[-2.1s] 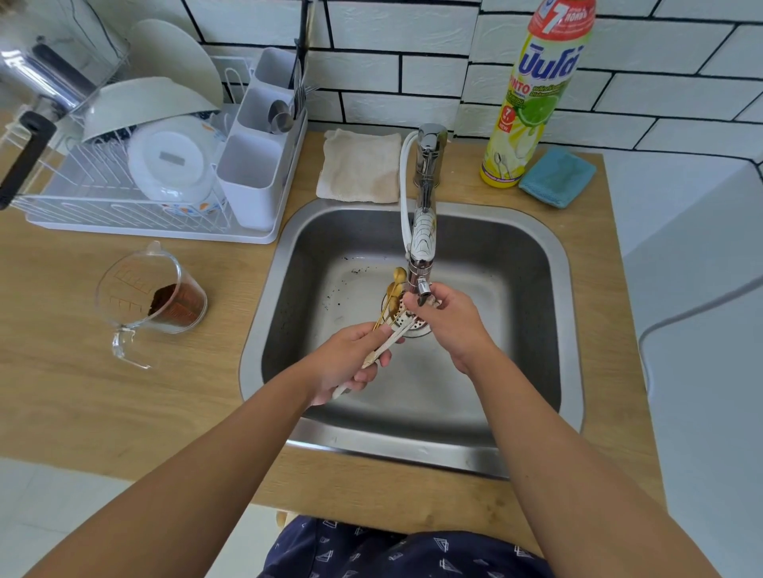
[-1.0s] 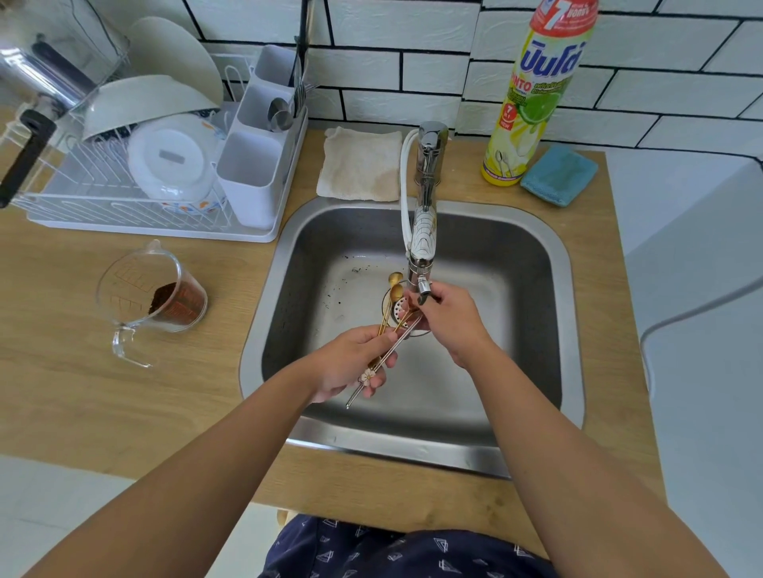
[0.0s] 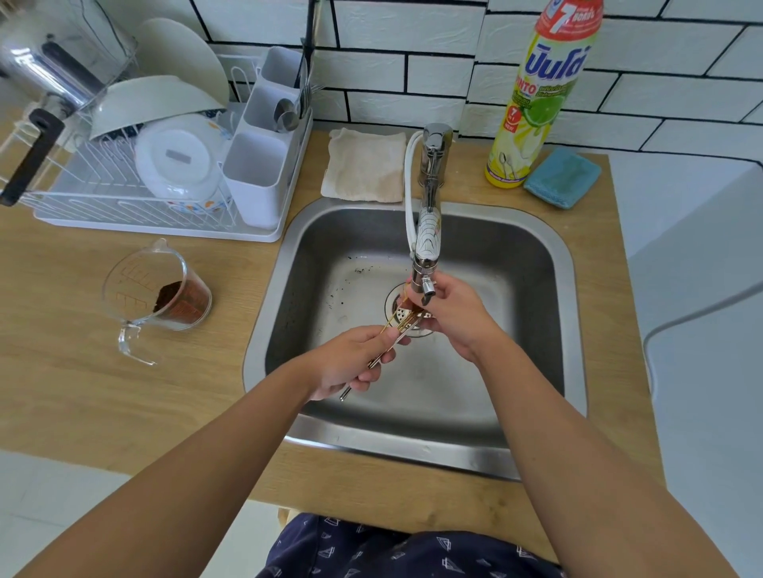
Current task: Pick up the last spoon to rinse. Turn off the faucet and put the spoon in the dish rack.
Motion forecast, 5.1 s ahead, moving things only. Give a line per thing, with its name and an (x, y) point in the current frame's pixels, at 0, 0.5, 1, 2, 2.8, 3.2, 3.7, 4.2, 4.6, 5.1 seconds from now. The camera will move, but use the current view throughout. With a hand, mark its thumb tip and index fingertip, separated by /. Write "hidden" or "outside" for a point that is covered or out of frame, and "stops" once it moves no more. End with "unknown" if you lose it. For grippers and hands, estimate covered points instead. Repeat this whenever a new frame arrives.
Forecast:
bunch of gold and silver spoons: (395, 334) (404, 323) (451, 287) (407, 301) (397, 316) (405, 318) (441, 299) (379, 315) (386, 316) (353, 314)
left hand: (396, 329)/(407, 346) (409, 308)/(420, 331) (428, 290)/(430, 309) (396, 308)/(385, 320) (397, 327)/(387, 339) (397, 326)/(395, 345) (435, 310)/(413, 311) (377, 331)/(370, 349) (387, 332)/(373, 352) (343, 364)/(331, 350)
right hand: (407, 296)/(404, 288) (426, 274)/(421, 280) (482, 273)/(471, 276) (422, 291)/(416, 291) (425, 298)/(418, 298) (425, 297)/(430, 297) (471, 276)/(465, 266) (399, 291)/(398, 297) (432, 297)/(436, 295) (448, 353)/(460, 327)

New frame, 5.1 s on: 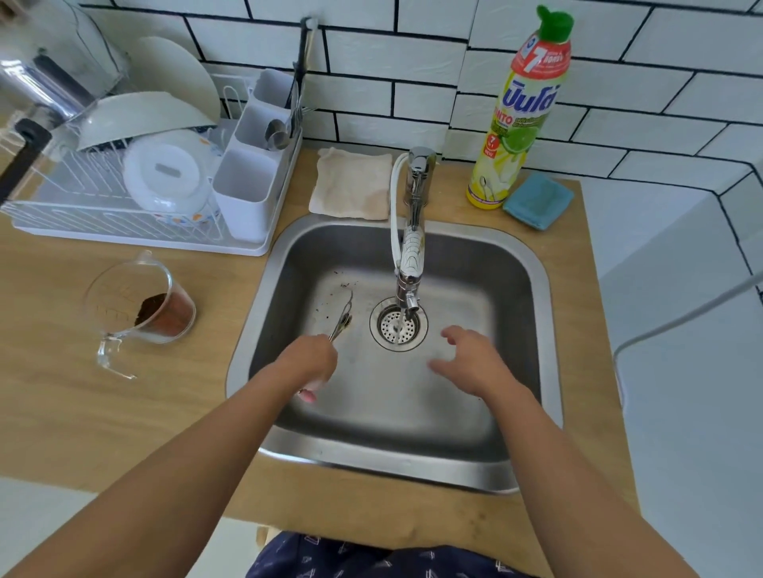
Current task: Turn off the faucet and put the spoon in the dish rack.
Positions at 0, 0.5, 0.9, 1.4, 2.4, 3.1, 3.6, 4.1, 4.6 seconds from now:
bunch of gold and silver spoons: (339, 329) (326, 327) (323, 318) (325, 319) (337, 311) (333, 327) (392, 338) (456, 316) (421, 320)
left hand: (327, 379)/(316, 365) (314, 376)/(305, 356) (323, 335)/(318, 345) (332, 328)/(328, 344) (341, 337)/(327, 337) (316, 350)/(315, 361) (391, 382)/(367, 395) (295, 275)/(354, 284) (320, 278)/(368, 266)
right hand: (431, 368)/(443, 342) (446, 329)/(445, 307) (445, 216)/(417, 159) (453, 347)/(463, 344) (444, 345)/(453, 335) (449, 374)/(452, 362) (370, 342)/(360, 334) (472, 288)/(452, 298) (421, 298)/(404, 310)

